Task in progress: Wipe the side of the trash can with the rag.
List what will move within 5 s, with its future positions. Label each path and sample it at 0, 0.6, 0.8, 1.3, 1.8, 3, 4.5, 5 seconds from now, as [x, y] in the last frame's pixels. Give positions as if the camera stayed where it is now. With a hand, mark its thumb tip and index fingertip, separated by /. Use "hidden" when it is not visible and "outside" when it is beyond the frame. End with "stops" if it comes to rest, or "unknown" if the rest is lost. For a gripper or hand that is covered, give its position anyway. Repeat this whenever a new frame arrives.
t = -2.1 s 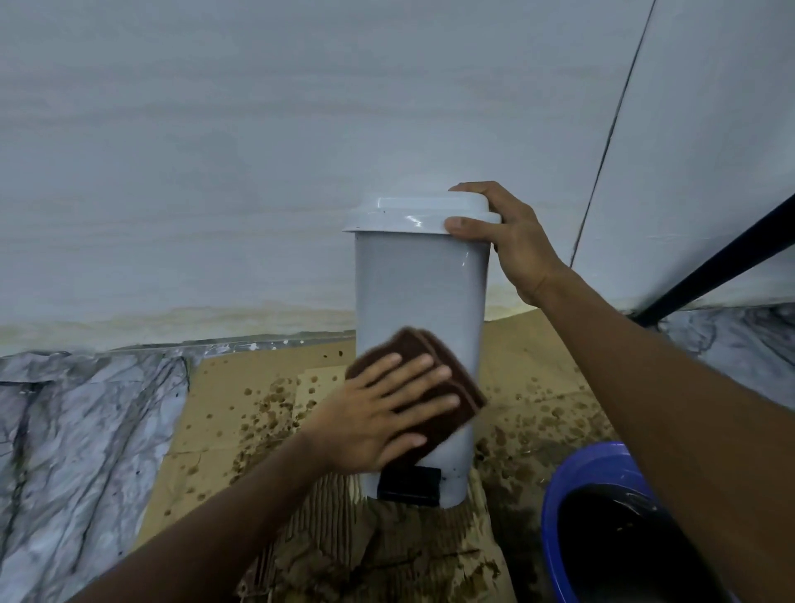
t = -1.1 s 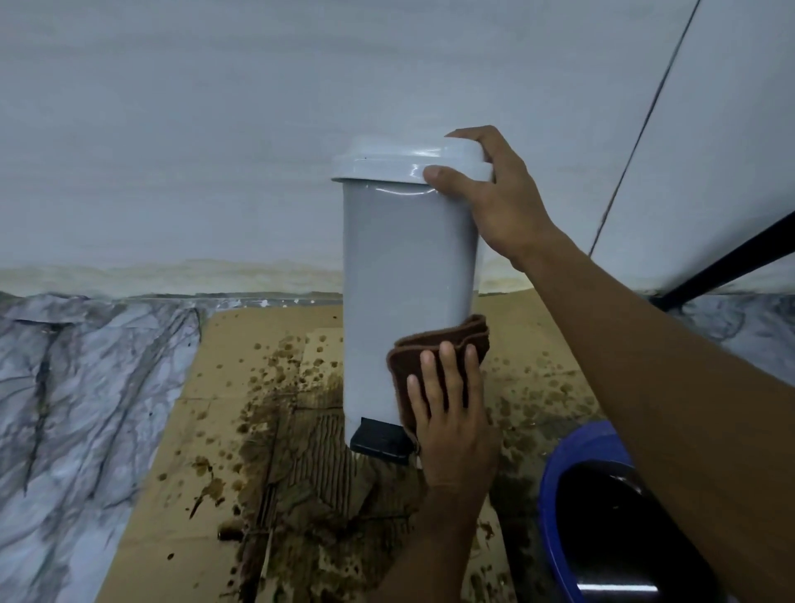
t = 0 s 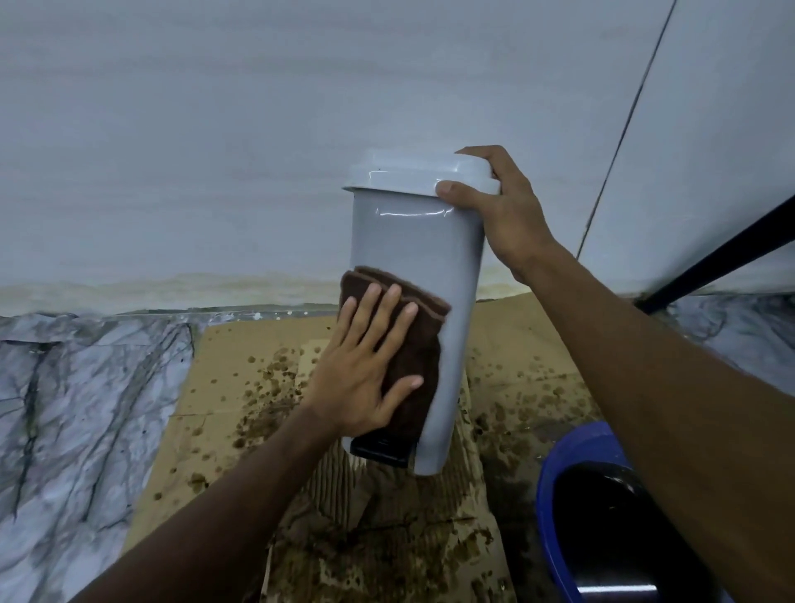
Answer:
brown rag: [393, 351] [428, 392] [423, 397] [419, 395] [384, 330] [427, 325] [423, 295] [430, 332]
left hand: [417, 367]/[404, 300] [441, 446]/[432, 418] [443, 436]/[433, 400] [448, 433]/[445, 384] [406, 346]/[391, 283] [447, 367]/[459, 299] [470, 316]/[450, 252] [438, 358]/[455, 304]
right hand: [440, 186]/[456, 163] [428, 191]/[445, 165] [419, 190]/[440, 164] [421, 189]/[440, 164] [436, 188]/[451, 164] [469, 184]/[478, 161] [457, 187]/[470, 162] [454, 187]/[469, 163]

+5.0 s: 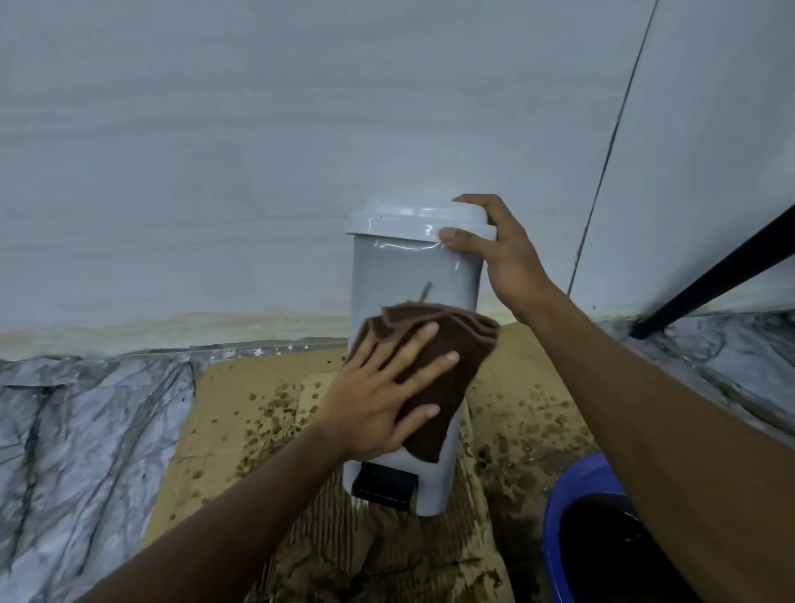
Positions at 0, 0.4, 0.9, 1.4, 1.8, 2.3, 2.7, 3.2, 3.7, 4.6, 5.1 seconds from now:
white pedal trash can: [412, 351] [415, 346] [423, 355] [414, 374] [410, 385] [401, 413] [391, 466] [386, 471] [384, 465] [400, 464] [379, 453]
brown rag: [425, 369] [424, 420] [402, 307] [375, 365] [322, 309] [369, 308] [324, 422] [354, 476] [314, 476] [343, 481] [401, 506]
left hand: [434, 395]/[448, 341] [446, 446]/[470, 413] [425, 315]/[392, 267] [344, 342]/[347, 338] [285, 290]/[329, 283] [416, 312]/[408, 272] [350, 436]/[315, 366] [420, 527]/[391, 435] [325, 487]/[307, 399] [359, 519]/[361, 406] [458, 537]/[445, 439]
right hand: [441, 231]/[455, 208] [449, 231]/[460, 207] [457, 236]/[465, 210] [448, 262]/[456, 228] [453, 301]/[459, 251] [414, 376]/[454, 276] [407, 508]/[424, 408] [456, 462]/[435, 443] [459, 454]/[452, 380] [485, 455]/[472, 389] [422, 354]/[394, 313]

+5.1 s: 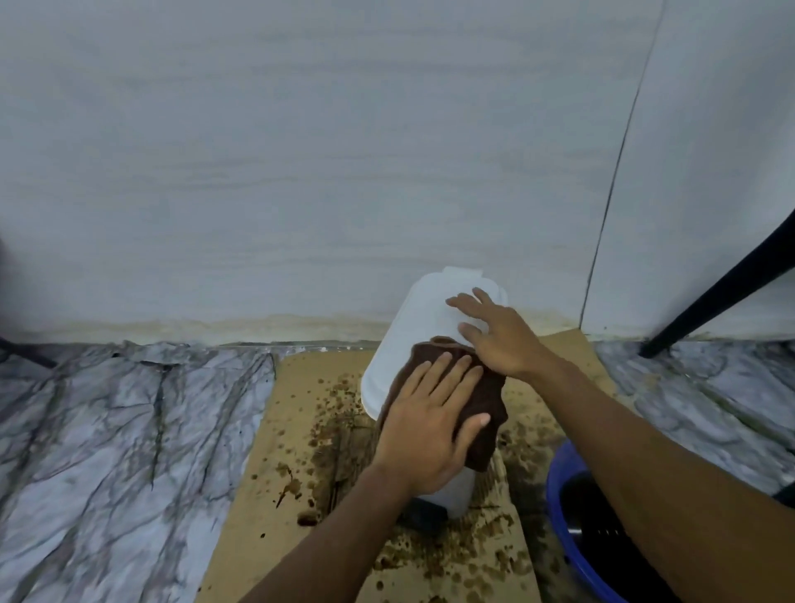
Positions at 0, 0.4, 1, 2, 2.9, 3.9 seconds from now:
brown rag: [450, 395] [433, 386] [435, 387] [433, 397] [402, 393] [424, 395]
left hand: [481, 408]/[475, 364] [456, 395]/[446, 351] [466, 402]/[443, 354] [453, 406]/[445, 367] [404, 378]/[363, 366] [448, 412]/[448, 375]
right hand: [463, 320]/[447, 298] [467, 325]/[450, 309] [471, 329]/[456, 313] stops

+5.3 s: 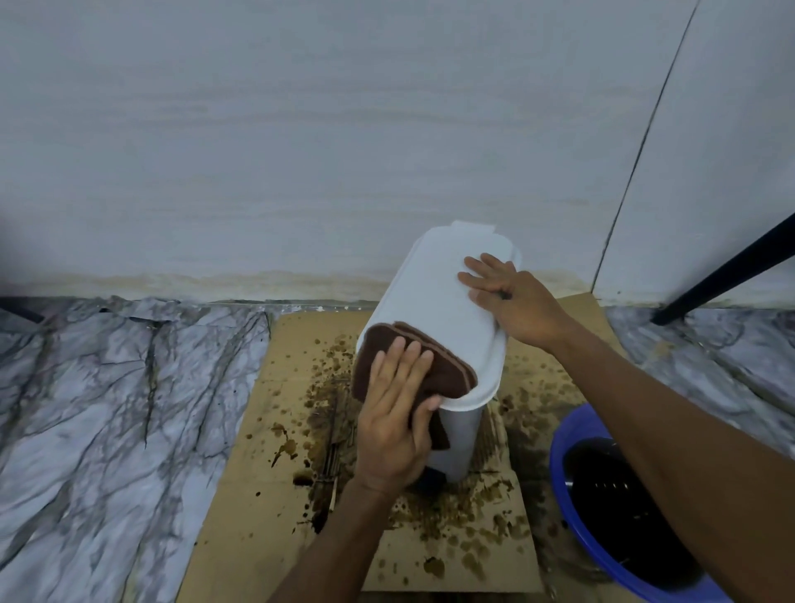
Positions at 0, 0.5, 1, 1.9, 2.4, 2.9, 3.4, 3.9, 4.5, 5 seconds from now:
white pedal trash can: [441, 346] [443, 351] [442, 355] [412, 344] [398, 340] [400, 339] [398, 340] [404, 337] [398, 341] [396, 341]
brown rag: [410, 373] [370, 393] [430, 291] [374, 310] [415, 345] [404, 346] [401, 332] [418, 347] [424, 355] [404, 368]
left hand: [428, 384]/[417, 348] [309, 346]/[350, 339] [434, 294]/[439, 274] [396, 309]/[360, 287] [433, 371]/[432, 330] [424, 360]/[407, 322] [425, 345]/[404, 308] [472, 358]/[461, 323] [480, 381]/[481, 347] [453, 390]/[463, 360]
right hand: [472, 292]/[456, 276] [473, 295]/[457, 276] [478, 311]/[492, 273] [430, 297]/[439, 262] [454, 292]/[441, 283] [444, 297]/[433, 280] [447, 292]/[432, 281] [449, 285]/[441, 294] [448, 291]/[437, 291] [449, 295]/[440, 299]

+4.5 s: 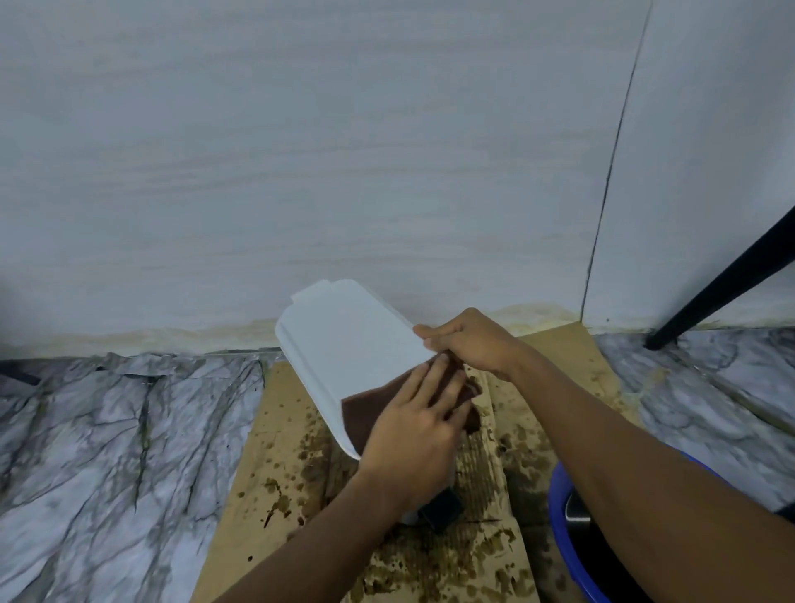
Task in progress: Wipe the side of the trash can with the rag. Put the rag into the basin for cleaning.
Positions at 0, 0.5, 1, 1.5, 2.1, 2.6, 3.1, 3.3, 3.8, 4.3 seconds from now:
white pedal trash can: [379, 392] [377, 392] [378, 394] [380, 397] [372, 389] [377, 403] [371, 421] stops
brown rag: [405, 405] [384, 420] [384, 443] [366, 361] [376, 318] [348, 344] [391, 381] [395, 383] [464, 423] [615, 494]
left hand: [461, 429]/[461, 393] [433, 441]/[443, 408] [424, 466]/[443, 427] [371, 359]/[368, 332] [389, 296]/[387, 299] [372, 327]/[366, 309] [422, 383]/[397, 329] [419, 402]/[394, 343] [450, 406]/[443, 395] [588, 443]/[587, 457]
right hand: [424, 339]/[415, 339] [426, 342]/[418, 347] [423, 341]/[414, 346] [426, 341]/[415, 344] [363, 458]/[362, 377] [456, 415]/[429, 330] [417, 376]/[432, 332] [407, 370]/[420, 357] [472, 390]/[471, 372] [670, 475]/[675, 443]

